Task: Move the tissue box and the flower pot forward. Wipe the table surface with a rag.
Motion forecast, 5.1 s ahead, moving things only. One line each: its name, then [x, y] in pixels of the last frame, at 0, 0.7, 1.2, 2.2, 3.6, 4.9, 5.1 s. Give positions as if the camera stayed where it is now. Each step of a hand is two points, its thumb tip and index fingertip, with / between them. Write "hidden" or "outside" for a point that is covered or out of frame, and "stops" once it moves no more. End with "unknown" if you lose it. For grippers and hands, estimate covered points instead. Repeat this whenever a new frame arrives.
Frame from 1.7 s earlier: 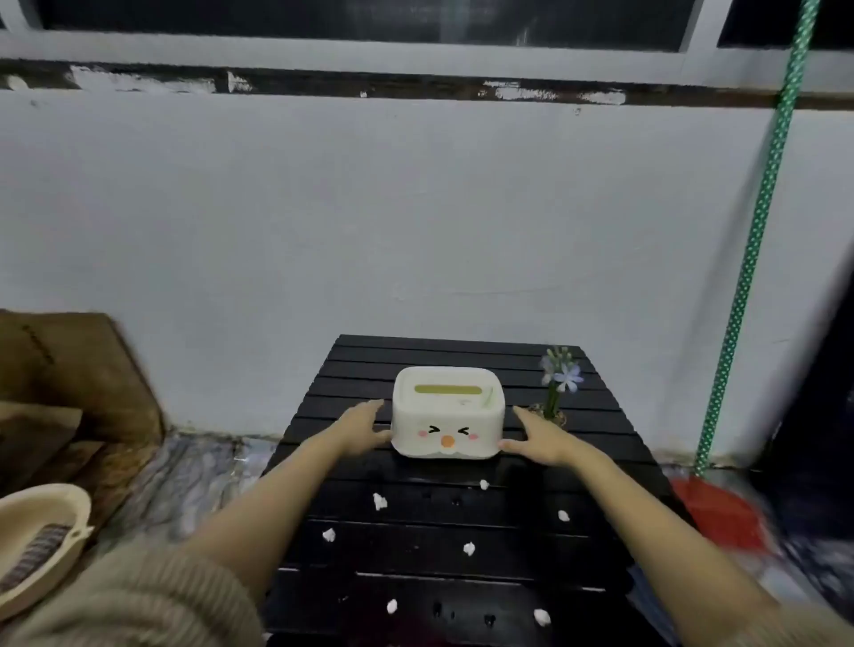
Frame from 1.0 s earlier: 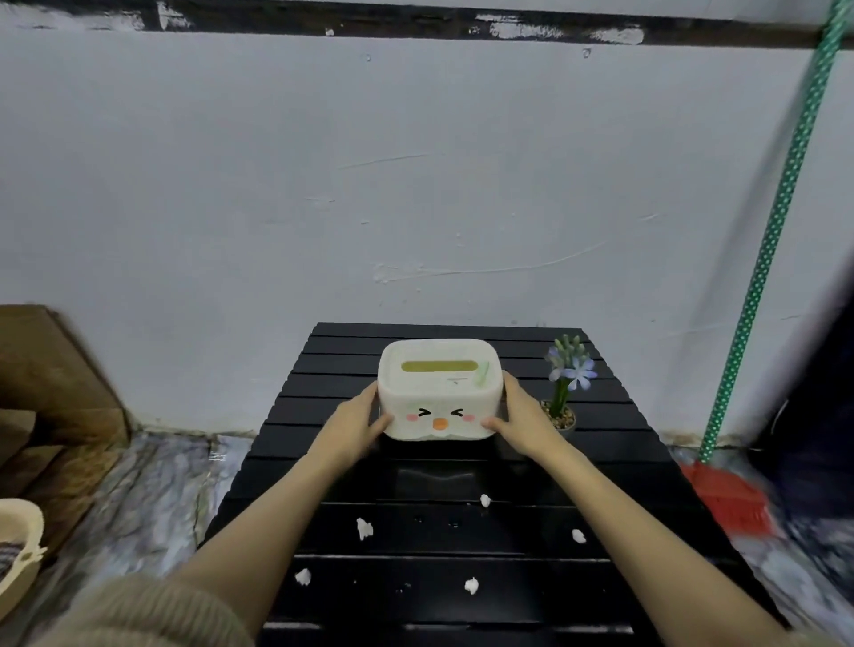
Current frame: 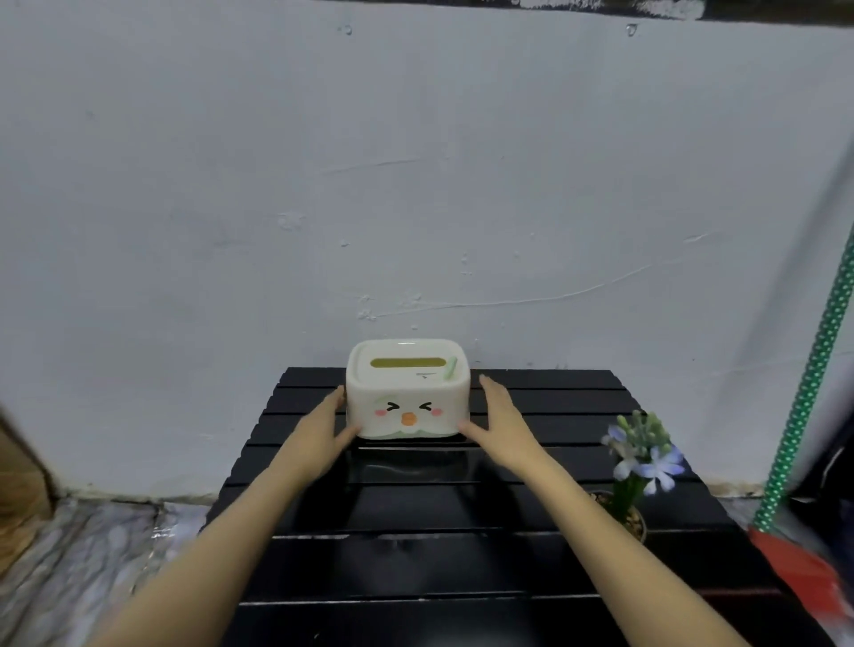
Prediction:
small gray pot with blue flowers: [627, 494] [627, 494] [614, 499] [517, 397] stops
left hand: [363, 421]/[353, 385] [401, 526]/[397, 479] [403, 526]/[397, 479] [404, 524]/[399, 478] outside outside outside
right hand: [452, 421]/[477, 373] [606, 637]/[631, 541] [581, 550]/[609, 489] [503, 448]/[543, 396] outside/[614, 625] outside outside

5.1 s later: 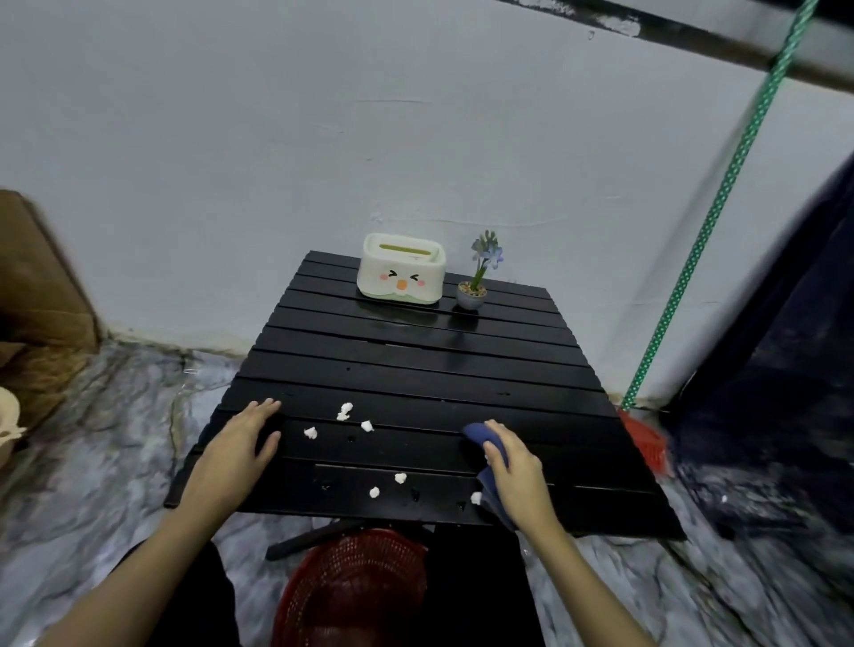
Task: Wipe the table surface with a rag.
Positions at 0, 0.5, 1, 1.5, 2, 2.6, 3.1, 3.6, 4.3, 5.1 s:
blue rag: [487, 464] [367, 469] [381, 497] [342, 412] [363, 525] [388, 499] [496, 455] [548, 439] [383, 407] [323, 367]
white paper scrap: [367, 426] [336, 432] [327, 455] [327, 455] hidden hidden hidden hidden hidden hidden
white paper scrap: [476, 498] [363, 500] hidden hidden hidden hidden hidden hidden hidden hidden
left hand: [278, 431]/[278, 399] [266, 436]/[264, 400] [268, 438]/[268, 403] [254, 435]/[264, 403] [258, 436]/[266, 404] [292, 438]/[296, 406] [312, 442]/[315, 411] [303, 430]/[308, 402] [263, 415]/[271, 389] [261, 408]/[266, 381]
right hand: [487, 443]/[488, 421] [353, 448]/[338, 431] [356, 474]/[335, 462] [331, 391]/[322, 381] [326, 497]/[307, 498] [372, 486]/[359, 449] [493, 421]/[478, 408] [560, 412]/[558, 408] [378, 393]/[377, 372] [318, 355]/[320, 338]

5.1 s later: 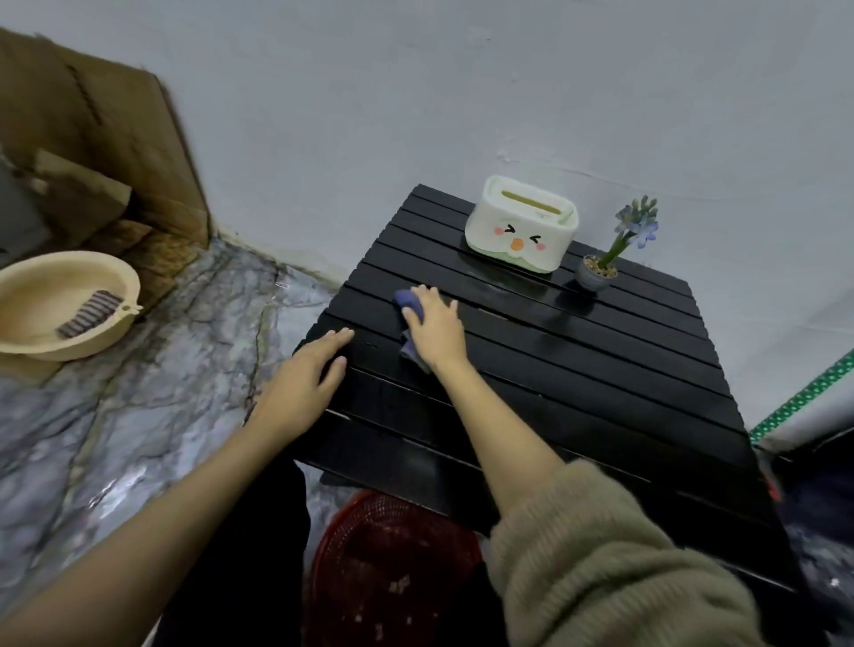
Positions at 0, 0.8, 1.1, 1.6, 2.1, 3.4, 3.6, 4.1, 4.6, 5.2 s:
blue rag: [411, 323] [333, 404] [480, 455] [337, 464] [586, 415] [698, 507] [590, 404] [627, 490] [430, 442] [368, 310]
left hand: [343, 357]/[353, 328] [316, 339]/[325, 308] [370, 363]/[377, 328] [359, 339]/[369, 306] [402, 364]/[410, 332] [474, 402]/[487, 369] [474, 400]/[486, 365] [403, 380]/[414, 345] [370, 377]/[381, 340] [339, 363]/[352, 330]
right hand: [410, 309]/[414, 289] [315, 362]/[307, 330] [469, 433]/[461, 396] [321, 419]/[312, 387] [591, 397]/[598, 377] [698, 489]/[705, 462] [596, 389]/[600, 367] [618, 469]/[619, 436] [423, 418]/[414, 382] [368, 295]/[370, 275]

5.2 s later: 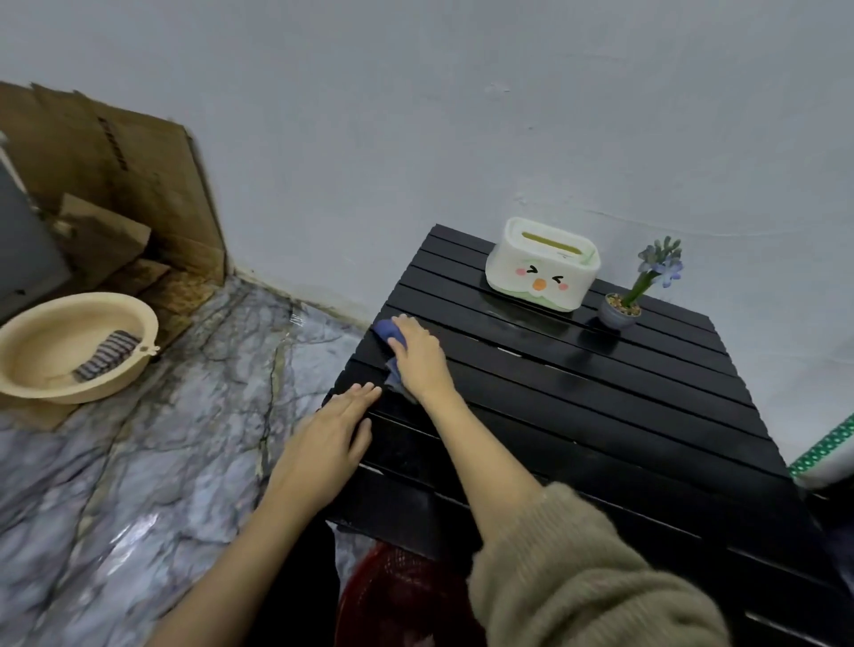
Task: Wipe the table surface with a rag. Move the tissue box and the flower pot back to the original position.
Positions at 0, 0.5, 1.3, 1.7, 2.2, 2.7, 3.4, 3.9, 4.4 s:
blue rag: [394, 354] [533, 413] [551, 481] [566, 461] [583, 439] [382, 341] [669, 507] [784, 631] [804, 583]
left hand: [370, 413]/[382, 377] [371, 412]/[380, 377] [361, 389]/[372, 352] [379, 377]/[389, 341] [399, 405]/[407, 368] [400, 407]/[408, 367] [424, 433]/[431, 392] [456, 460]/[462, 419] [463, 434]/[472, 396]
right hand: [394, 339]/[395, 318] [536, 394]/[539, 371] [542, 457]/[541, 424] [311, 455]/[309, 434] [587, 423]/[592, 401] [378, 330]/[369, 314] [666, 487]/[669, 460] [772, 602]/[779, 567] [781, 572]/[805, 539]

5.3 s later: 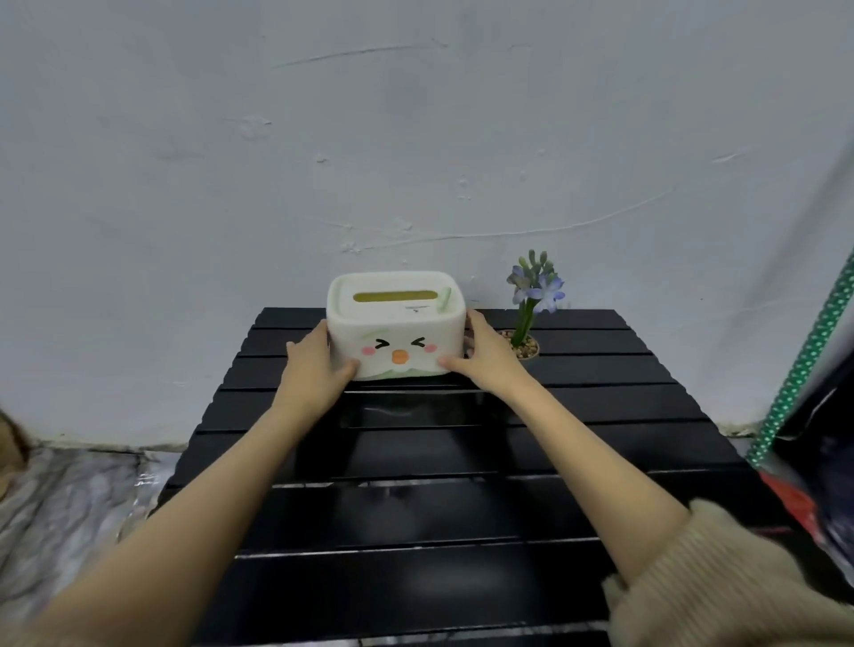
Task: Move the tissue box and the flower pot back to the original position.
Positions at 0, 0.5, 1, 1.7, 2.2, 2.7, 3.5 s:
white tissue box with cartoon face: [396, 326] [427, 409] [424, 488] [422, 480] stops
small gray pot with blue flowers: [524, 321] [524, 321] [524, 321] [524, 321] [549, 353] [628, 447] [646, 451]
left hand: [354, 358]/[346, 328] [388, 473]/[361, 417] [342, 597]/[315, 511] [306, 569]/[292, 499] [311, 557]/[294, 492] [308, 564]/[294, 499] [329, 553]/[307, 467]
right hand: [436, 362]/[452, 313] [478, 439]/[500, 356] [503, 509]/[508, 427] [505, 373]/[543, 329] [517, 392]/[547, 358] [585, 496]/[612, 443] [507, 517]/[532, 421]

